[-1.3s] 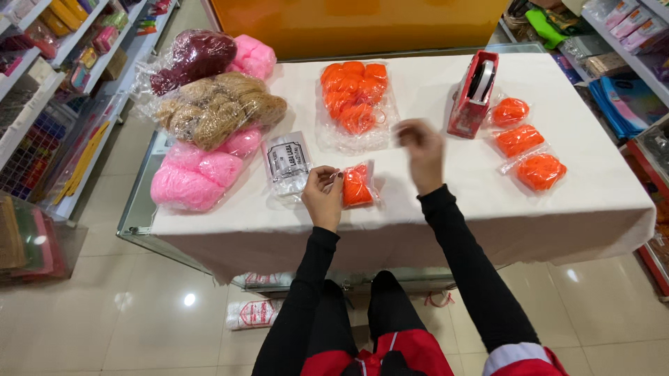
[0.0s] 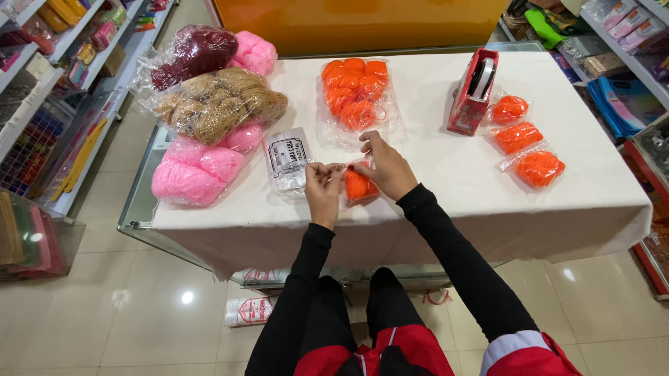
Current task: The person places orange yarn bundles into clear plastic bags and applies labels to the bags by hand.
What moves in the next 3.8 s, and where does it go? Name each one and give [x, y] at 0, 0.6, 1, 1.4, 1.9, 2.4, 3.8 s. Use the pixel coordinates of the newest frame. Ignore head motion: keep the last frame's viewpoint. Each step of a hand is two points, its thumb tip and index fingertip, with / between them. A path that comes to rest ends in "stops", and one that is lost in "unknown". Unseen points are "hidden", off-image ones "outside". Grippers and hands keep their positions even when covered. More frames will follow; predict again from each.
bagged orange yarn bundle: [360, 183] [480, 159] [481, 151] stops
bagged orange yarn bundle: [539, 169] [551, 165] [578, 166] stops
labeled pack of plastic bags: [287, 161] [287, 161] [287, 161] [289, 157] [292, 159] [297, 164] [302, 164]
clear plastic bag: hidden hidden hidden hidden hidden [342, 195] [337, 210]
left hand: [338, 172]/[323, 177] [338, 174]/[336, 161] [309, 176]/[309, 163] [275, 168]/[263, 161] [309, 189]/[292, 167] [299, 180]/[297, 171] [275, 157]/[275, 154]
right hand: [352, 168]/[361, 141] [481, 151]/[506, 144] [419, 142]/[418, 148] [296, 190]/[287, 178] [311, 186]/[306, 175] [356, 227]/[349, 216] [317, 166]/[336, 166]

